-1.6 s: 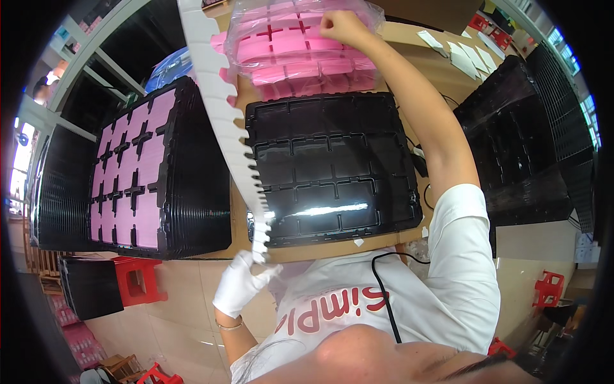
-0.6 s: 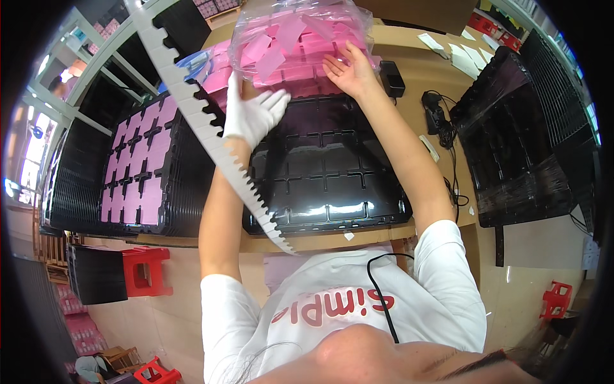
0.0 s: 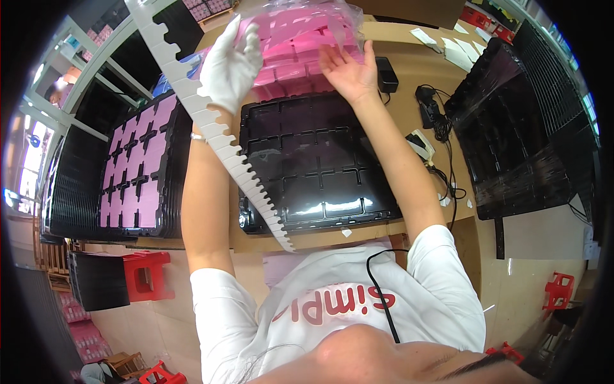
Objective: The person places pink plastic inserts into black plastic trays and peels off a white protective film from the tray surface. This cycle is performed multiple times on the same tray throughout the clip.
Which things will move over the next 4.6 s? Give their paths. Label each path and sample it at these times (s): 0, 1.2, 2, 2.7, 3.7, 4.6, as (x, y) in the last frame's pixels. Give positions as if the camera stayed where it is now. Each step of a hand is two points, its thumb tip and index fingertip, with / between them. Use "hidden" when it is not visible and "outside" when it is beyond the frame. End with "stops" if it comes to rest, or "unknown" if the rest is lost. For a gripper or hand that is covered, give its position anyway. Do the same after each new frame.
long white notched tape strip: (217, 139) (217, 139) (217, 139) (217, 139) (217, 139) (265, 157)
pink foam insert sheet: (293, 34) (316, 150) (317, 155) (316, 154) (128, 158) (131, 170)
black plastic tray: (317, 161) (317, 161) (317, 161) (317, 160) (134, 162) (136, 172)
left hand: (230, 27)/(241, 22) (257, 202)/(254, 218) (260, 139)/(250, 124) (251, 217)/(247, 205) (81, 220)/(79, 216) (292, 230)/(283, 216)
right hand: (375, 41)/(336, 43) (387, 188)/(396, 181) (373, 114)/(377, 100) (401, 209)/(393, 198) (404, 198)/(407, 168) (319, 219)/(313, 200)

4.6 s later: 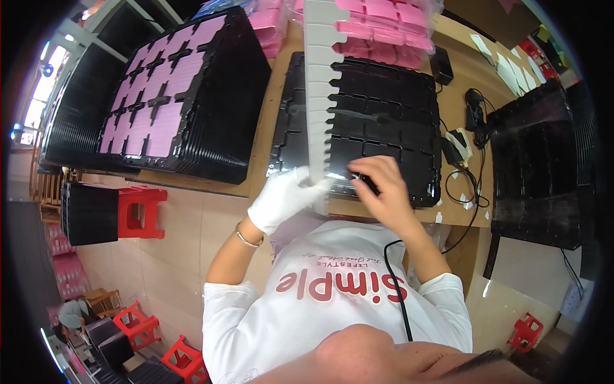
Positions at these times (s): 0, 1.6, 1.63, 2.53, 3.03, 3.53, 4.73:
long white notched tape strip: (319, 106) (247, 102) (246, 102) (226, 119) (225, 124) (225, 128) (261, 77)
small white tape tab: hidden hidden hidden (296, 177) (298, 159) (308, 167) hidden
left hand: (326, 191)/(318, 174) (295, 153)/(294, 158) (295, 153)/(294, 158) (280, 151)/(281, 158) (274, 160)/(273, 167) (277, 159)/(276, 166) (301, 145)/(300, 152)
right hand: (356, 186)/(356, 165) (317, 70)/(321, 67) (318, 70)/(321, 67) (303, 181)/(304, 176) (302, 158)/(307, 155) (306, 166)/(309, 164) (417, 88)/(423, 89)

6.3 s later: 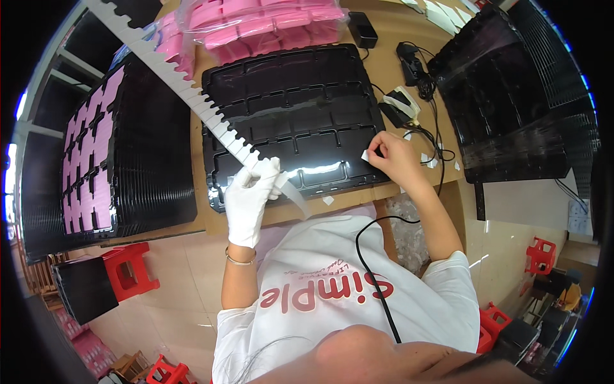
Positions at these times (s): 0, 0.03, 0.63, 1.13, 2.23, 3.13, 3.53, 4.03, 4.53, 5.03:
long white notched tape strip: (211, 117) (209, 117) (198, 137) (203, 111) stops
pink foam insert sheet: (259, 10) (259, 10) (259, 10) (259, 10) (243, 1) outside (266, 17) (283, 76) (289, 113) (289, 114)
small white tape tab: (366, 156) (365, 155) (421, 189) hidden hidden hidden hidden hidden hidden hidden
left hand: (274, 163)/(276, 167) (274, 163)/(275, 167) (271, 179)/(272, 175) (270, 247)/(257, 230) (259, 48)/(253, 42) (216, 36)/(249, 40) (202, 57)/(214, 47) (224, 136)/(225, 138) (234, 165)/(204, 155) (225, 106)/(209, 94)
right hand: (370, 154)/(376, 151) (369, 154)/(375, 150) (426, 187)/(430, 184) (441, 153)/(442, 147) (282, 4)/(282, 2) outside (350, 10)/(335, 25) (363, 106)/(367, 90) (364, 140)/(373, 122) (357, 72)/(363, 56)

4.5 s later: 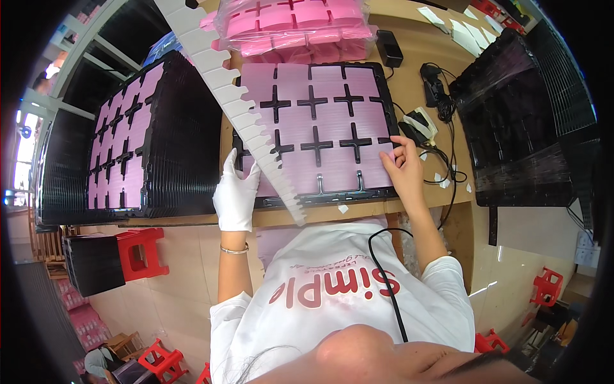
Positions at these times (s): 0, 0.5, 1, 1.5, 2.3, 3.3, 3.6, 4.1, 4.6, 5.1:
long white notched tape strip: (246, 125) (246, 125) (246, 125) (246, 125) (246, 125) (262, 132) (238, 143) (238, 139) (237, 138) (212, 135)
pink foam insert sheet: (315, 125) (315, 126) (314, 126) (315, 125) (119, 134) (119, 148) stops
black plastic tray: (315, 132) (315, 132) (315, 132) (315, 132) (125, 137) (124, 150) stops
left hand: (260, 167)/(233, 155) (256, 112)/(242, 99) (267, 155)/(268, 144) (237, 184)/(224, 183) (72, 198)/(71, 192) (286, 204)/(274, 188) (259, 178)/(260, 175) (238, 173)/(239, 175) (232, 171)/(233, 169) (235, 167)/(239, 166)
right hand: (382, 156)/(392, 140) (380, 91)/(387, 76) (380, 151)/(371, 130) (390, 182)/(397, 152) (401, 176)/(403, 142) (325, 182)/(320, 159) (298, 211)/(295, 202) (277, 200)/(274, 195) (268, 191)/(271, 189) (258, 93)/(259, 90)

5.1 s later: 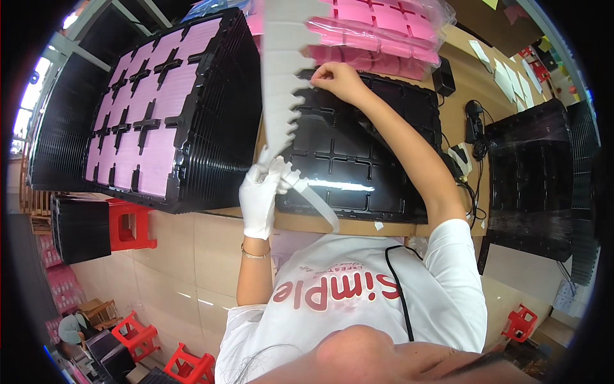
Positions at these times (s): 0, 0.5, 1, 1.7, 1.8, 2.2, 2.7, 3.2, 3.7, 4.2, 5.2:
long white notched tape strip: (278, 125) (287, 124) (311, 138) (273, 145) (274, 146) (272, 146) (275, 148) (322, 158) (314, 149) (284, 134) (343, 143)
left hand: (279, 161)/(280, 160) (282, 161)/(282, 173) (284, 169)/(285, 170) (273, 185)/(275, 185) (277, 185)/(278, 185) (274, 182)/(275, 181) (277, 185)/(279, 185) (282, 191)/(280, 185) (299, 185)/(298, 183) (301, 182)/(297, 178) (378, 190)/(371, 182)
right hand: (313, 85)/(314, 81) (311, 88)/(315, 85) (316, 173)/(312, 169) (304, 181)/(309, 176) (305, 178)/(310, 172) (316, 194)/(317, 191) (315, 193)/(315, 188) (304, 197)/(306, 193) (420, 103)/(422, 104) (418, 102)/(422, 102) (401, 221)/(405, 216)

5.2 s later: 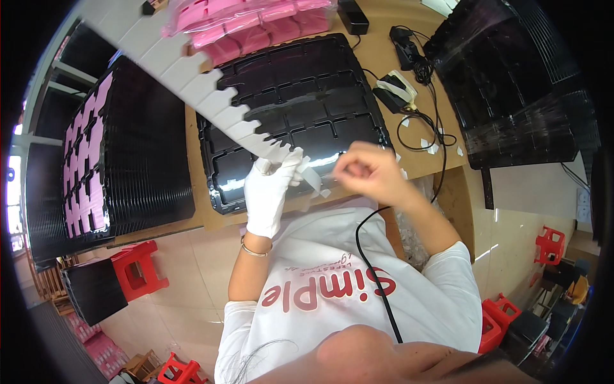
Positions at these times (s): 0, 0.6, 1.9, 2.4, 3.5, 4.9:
long white notched tape strip: (232, 123) (228, 115) (173, 165) (208, 99) (182, 106) (182, 106)
pink foam insert sheet: (245, 10) (245, 10) (245, 10) outside outside (270, 56)
left hand: (298, 154)/(293, 149) (302, 158)/(297, 153) (283, 225)/(281, 219) (286, 228)/(284, 224) (225, 67)/(237, 84) (218, 113)/(215, 112)
right hand: (338, 178)/(340, 171) (364, 143)/(370, 138) (456, 167)/(460, 162) outside outside (354, 82)/(355, 76)

